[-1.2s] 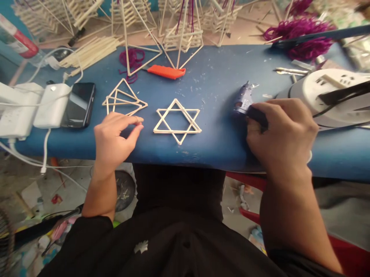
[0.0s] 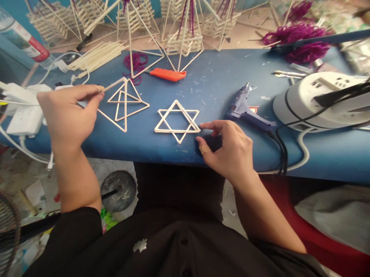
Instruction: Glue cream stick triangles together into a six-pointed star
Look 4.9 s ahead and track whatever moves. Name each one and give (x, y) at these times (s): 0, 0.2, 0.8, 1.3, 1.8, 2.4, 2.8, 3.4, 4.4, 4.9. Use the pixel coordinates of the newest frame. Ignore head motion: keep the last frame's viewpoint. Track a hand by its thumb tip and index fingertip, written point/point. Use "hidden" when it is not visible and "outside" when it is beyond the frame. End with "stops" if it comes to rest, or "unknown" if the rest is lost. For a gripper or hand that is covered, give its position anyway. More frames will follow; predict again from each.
cream stick six-pointed star: (177, 122) (176, 122) (165, 130) stops
cream stick triangle: (116, 105) (114, 108) (136, 133) (163, 133) (164, 128) (165, 131) stops
left hand: (103, 95)/(104, 88) (102, 106)/(101, 97) (127, 132)/(126, 129) (146, 137)/(146, 131) (152, 143)/(149, 140) (154, 145)/(152, 143) (155, 144)/(154, 143) (154, 145)/(155, 144) (155, 144)/(150, 137) (157, 148)/(152, 126)
right hand: (201, 137)/(205, 129) (195, 140)/(201, 134) (178, 171)/(185, 164) (186, 154)/(185, 152) (187, 137)/(186, 136) (188, 139)/(187, 135) (188, 138)/(187, 135) (189, 139)/(186, 135) (175, 137)/(172, 122) (180, 137)/(177, 119)

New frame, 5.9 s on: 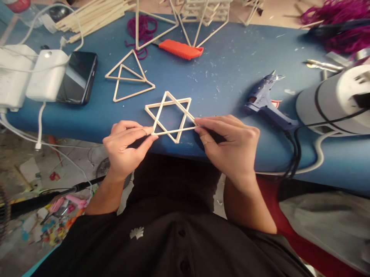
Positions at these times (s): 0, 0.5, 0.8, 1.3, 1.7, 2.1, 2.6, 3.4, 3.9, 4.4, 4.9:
cream stick six-pointed star: (171, 118) (166, 121) (165, 121) (161, 121) (160, 122) (163, 120) (165, 120) (166, 120) (167, 119) (169, 118) (164, 119)
cream stick triangle: (172, 118) (166, 119) (165, 119) (159, 121) (159, 121) (161, 120) (163, 119) (166, 119) (166, 117) (168, 116) (165, 116)
left hand: (155, 131)/(154, 133) (134, 119)/(134, 114) (165, 151)/(147, 125) (153, 143)/(129, 131) (143, 143)/(136, 142) (140, 134)/(140, 136) (142, 134)/(144, 133) (142, 132)/(145, 133) (125, 114)/(129, 101) (161, 139)/(138, 108) (145, 133)/(145, 133)
right hand: (199, 127)/(192, 124) (190, 142)/(189, 138) (192, 130)/(188, 126) (196, 129)/(193, 124) (190, 126)/(186, 125) (188, 131)/(185, 128) (189, 131)/(184, 128) (191, 133)/(185, 128) (185, 144)/(184, 145) (197, 120)/(187, 111) (189, 126)/(185, 121)

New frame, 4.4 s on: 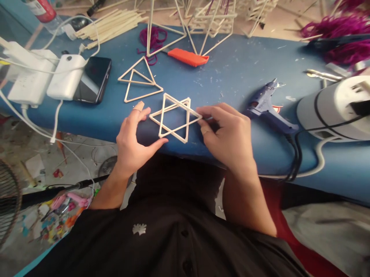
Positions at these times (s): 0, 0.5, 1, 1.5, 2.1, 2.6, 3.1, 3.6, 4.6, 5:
cream stick six-pointed star: (175, 119) (171, 119) (171, 119) (177, 119) (176, 119) (177, 119) (177, 119) (177, 119) (174, 120) (182, 111)
cream stick triangle: (175, 116) (172, 117) (172, 117) (178, 118) (178, 118) (179, 119) (179, 119) (178, 119) (177, 119) (186, 110)
left hand: (167, 138)/(148, 108) (153, 131)/(152, 132) (152, 129)/(152, 130) (153, 122)/(163, 111) (163, 118)/(171, 111) (165, 120)/(171, 111) (165, 122)/(172, 111) (161, 124)/(175, 109) (148, 121)/(151, 117) (153, 120)/(154, 120)
right hand: (202, 121)/(193, 113) (194, 126)/(190, 122) (196, 128)/(192, 124) (193, 130)/(194, 116) (193, 129)/(189, 119) (195, 130)/(187, 119) (187, 131)/(188, 120) (184, 134)/(188, 119) (202, 120)/(194, 114) (214, 115)/(212, 108)

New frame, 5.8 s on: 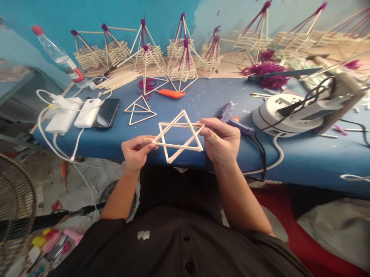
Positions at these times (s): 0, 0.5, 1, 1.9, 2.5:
cream stick six-pointed star: (177, 137) (176, 139) (174, 126) stops
cream stick triangle: (180, 135) (178, 137) (175, 125) stops
left hand: (157, 144)/(154, 142) (156, 145)/(152, 144) (159, 132)/(159, 132) (138, 111)/(142, 109) (150, 126)/(158, 119)
right hand: (199, 131)/(200, 121) (196, 134)/(198, 127) (206, 122)/(202, 114) (215, 129)/(212, 123) (229, 132)/(228, 116)

